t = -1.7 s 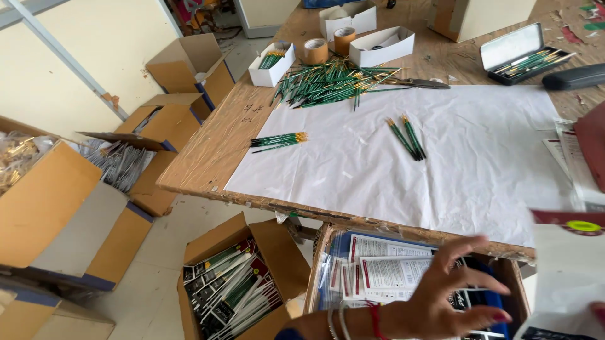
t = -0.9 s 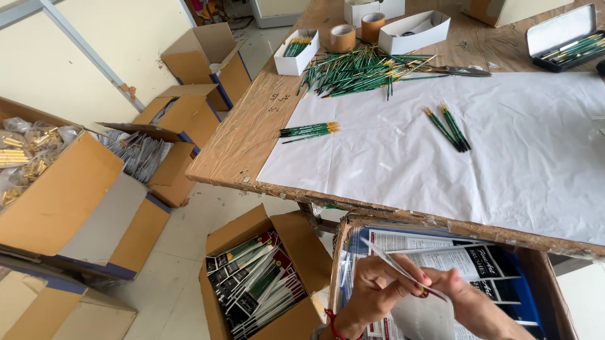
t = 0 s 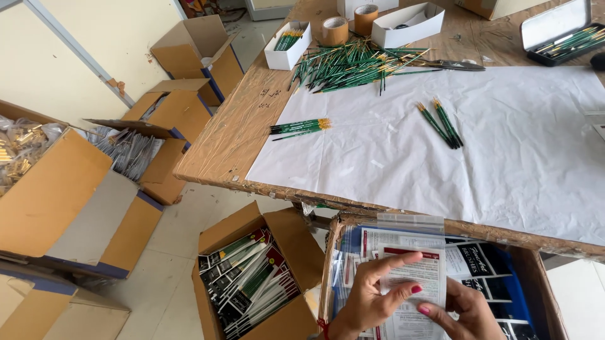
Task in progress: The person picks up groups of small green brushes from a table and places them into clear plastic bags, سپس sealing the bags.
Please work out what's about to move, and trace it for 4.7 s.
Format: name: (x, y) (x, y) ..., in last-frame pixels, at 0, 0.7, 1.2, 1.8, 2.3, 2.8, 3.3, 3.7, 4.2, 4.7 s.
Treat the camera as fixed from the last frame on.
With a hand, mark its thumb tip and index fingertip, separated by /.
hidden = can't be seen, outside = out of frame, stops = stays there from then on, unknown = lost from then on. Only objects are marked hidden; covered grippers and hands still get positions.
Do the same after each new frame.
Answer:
bunch of small green brushes: (300, 127) (300, 127) (300, 127) (298, 140) (470, 133) (515, 243) hidden hidden hidden hidden
clear printed brush packet: (412, 293) (413, 296) (376, 218) (351, 215) (352, 205) (443, 273) (451, 296) (442, 329) outside outside
left hand: (418, 295)/(422, 266) (419, 299)/(414, 258) (359, 208)/(361, 203) (350, 218)/(351, 216) (348, 206)/(349, 207) (441, 277)/(452, 258) (448, 296)/(455, 276) outside/(436, 282) (442, 324)/(451, 321) outside
right hand: (427, 303)/(424, 270) (428, 261)/(426, 269) (364, 150)/(360, 150) (291, 144)/(291, 138) (437, 132)/(439, 149) (496, 225)/(487, 250) (519, 329)/(514, 245) outside outside outside/(466, 334)

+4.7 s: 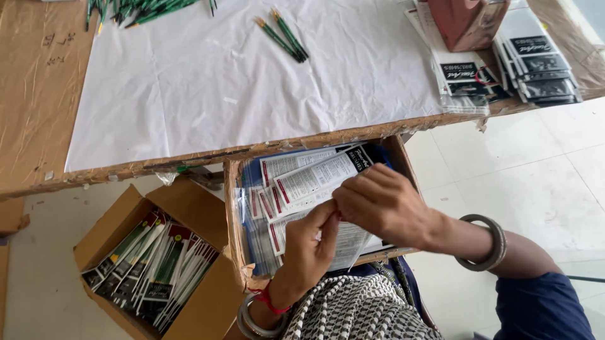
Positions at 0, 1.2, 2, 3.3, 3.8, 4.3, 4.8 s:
clear printed brush packet: (346, 236) (333, 232) hidden (376, 18) stops
clear printed brush packet: (326, 236) (326, 236) (348, 226) (366, 209) (344, 212) (346, 213) (413, 231)
left hand: (338, 213)/(344, 201) (300, 233)/(307, 230) (297, 246)/(289, 224) (347, 213)/(352, 196) (324, 209)/(323, 199) (308, 220)/(317, 217) (288, 213)/(292, 208)
right hand: (342, 210)/(339, 191) (359, 219)/(352, 222) (384, 168)/(376, 154) (392, 185)/(387, 178) (367, 204)/(365, 199) (368, 205)/(368, 209) (403, 238)/(389, 215)

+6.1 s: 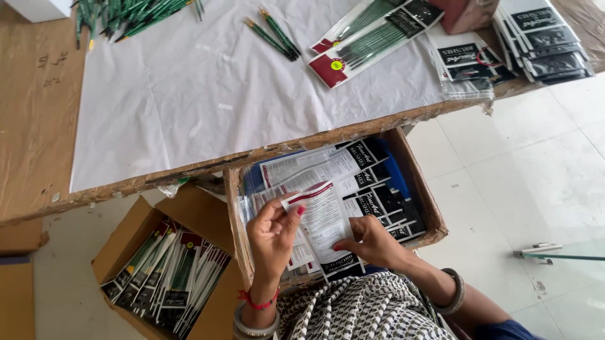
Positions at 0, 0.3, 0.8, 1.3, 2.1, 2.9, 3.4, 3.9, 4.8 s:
clear printed brush packet: (326, 227) (332, 230) (348, 239) (335, 236) (332, 235) (356, 31) stops
clear printed brush packet: (321, 173) (321, 173) (321, 173) (321, 173) (321, 173) (321, 173) (326, 165) (323, 172) (342, 229)
left hand: (303, 211)/(302, 202) (303, 190)/(309, 184) (329, 210)/(338, 192) (303, 210)/(309, 194) (295, 227)/(299, 220) outside unknown
right hand: (335, 251)/(333, 239) (338, 192)/(338, 170) (371, 168)/(366, 156) (362, 196)/(353, 183) (353, 205)/(350, 205) (310, 188)/(305, 176) (307, 185)/(293, 164) (305, 177)/(306, 172) (351, 219)/(351, 192)

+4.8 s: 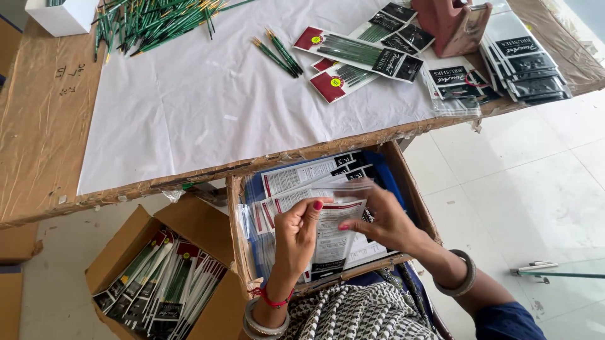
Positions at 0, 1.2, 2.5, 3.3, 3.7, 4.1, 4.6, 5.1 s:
clear printed brush packet: (336, 229) (329, 223) (370, 80) stops
clear printed brush packet: (312, 195) (312, 195) (312, 195) (324, 200) (332, 234) (335, 242) (337, 243) (328, 225)
left hand: (319, 204)/(330, 201) (306, 212)/(310, 203) (283, 212)/(277, 194) (251, 205)/(243, 195) (313, 221)/(307, 204) (325, 211)/(329, 199) (325, 223)/(331, 210) (302, 220)/(305, 213)
right hand: (344, 219)/(344, 194) (350, 201)/(351, 200) (359, 133)/(354, 118) (318, 195)/(319, 198) (330, 244)/(324, 229) (333, 215)/(322, 193) (434, 156)/(428, 151) (350, 206)/(348, 205)

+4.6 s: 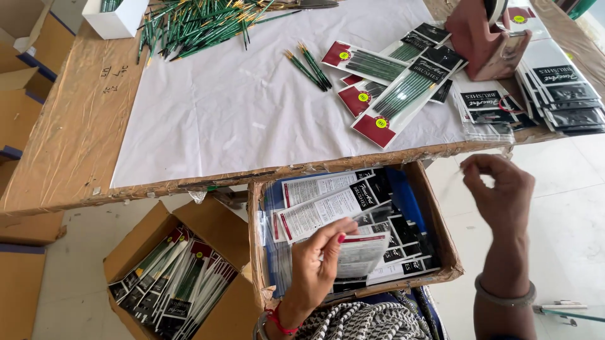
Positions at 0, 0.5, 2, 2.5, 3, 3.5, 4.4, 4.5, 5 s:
clear printed brush packet: (357, 257) (348, 238) (372, 85) stops
clear printed brush packet: (331, 207) (331, 207) (327, 218) (319, 225) (323, 232) (346, 241) (329, 240) (333, 244) (325, 237)
left hand: (344, 235)/(351, 222) (321, 230)/(324, 223) (284, 232)/(281, 214) (281, 242)/(248, 206) (311, 217)/(315, 209) (339, 235)/(346, 221) (305, 237)/(308, 231) (303, 245)/(310, 239) (304, 241)/(301, 232)
right hand: (461, 176)/(454, 171) (369, 219)/(368, 218) (328, 223)/(315, 203) (337, 226)/(330, 215) (354, 205)/(362, 185) (347, 219)/(343, 206) (355, 222)/(357, 223) (358, 227)/(357, 229) (360, 216)/(357, 217)

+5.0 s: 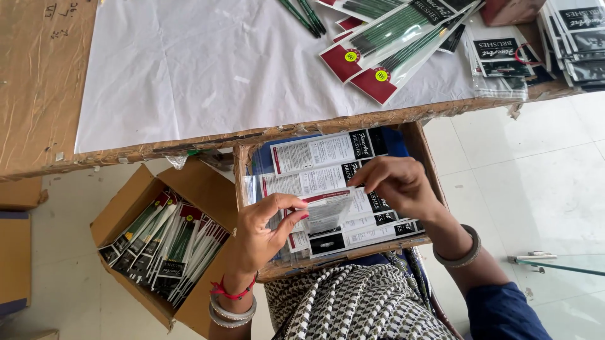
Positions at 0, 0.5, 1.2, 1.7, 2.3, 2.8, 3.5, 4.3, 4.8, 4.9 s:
clear printed brush packet: (328, 210) (432, 38) outside outside outside outside outside hidden hidden hidden
clear printed brush packet: (328, 151) (328, 151) (335, 167) (324, 166) (342, 219) (370, 228) (344, 224) (335, 221) (400, 63) (403, 58)
left hand: (304, 214)/(301, 204) (256, 208)/(257, 213) (255, 211)/(258, 213) (239, 205)/(235, 194) (329, 192)/(343, 178) (356, 216)/(366, 202) (320, 210)/(324, 202) (311, 215)/(303, 210) (295, 222)/(291, 200) (290, 215)/(286, 194)
right hand: (367, 186)/(365, 187) (451, 71)/(448, 51) (325, 173)/(314, 143) (337, 177)/(343, 157) (366, 185)/(371, 172) (376, 196)/(374, 188) (364, 201)/(364, 199) (368, 204)/(363, 191) (427, 103)/(425, 79) (374, 139)/(369, 124)

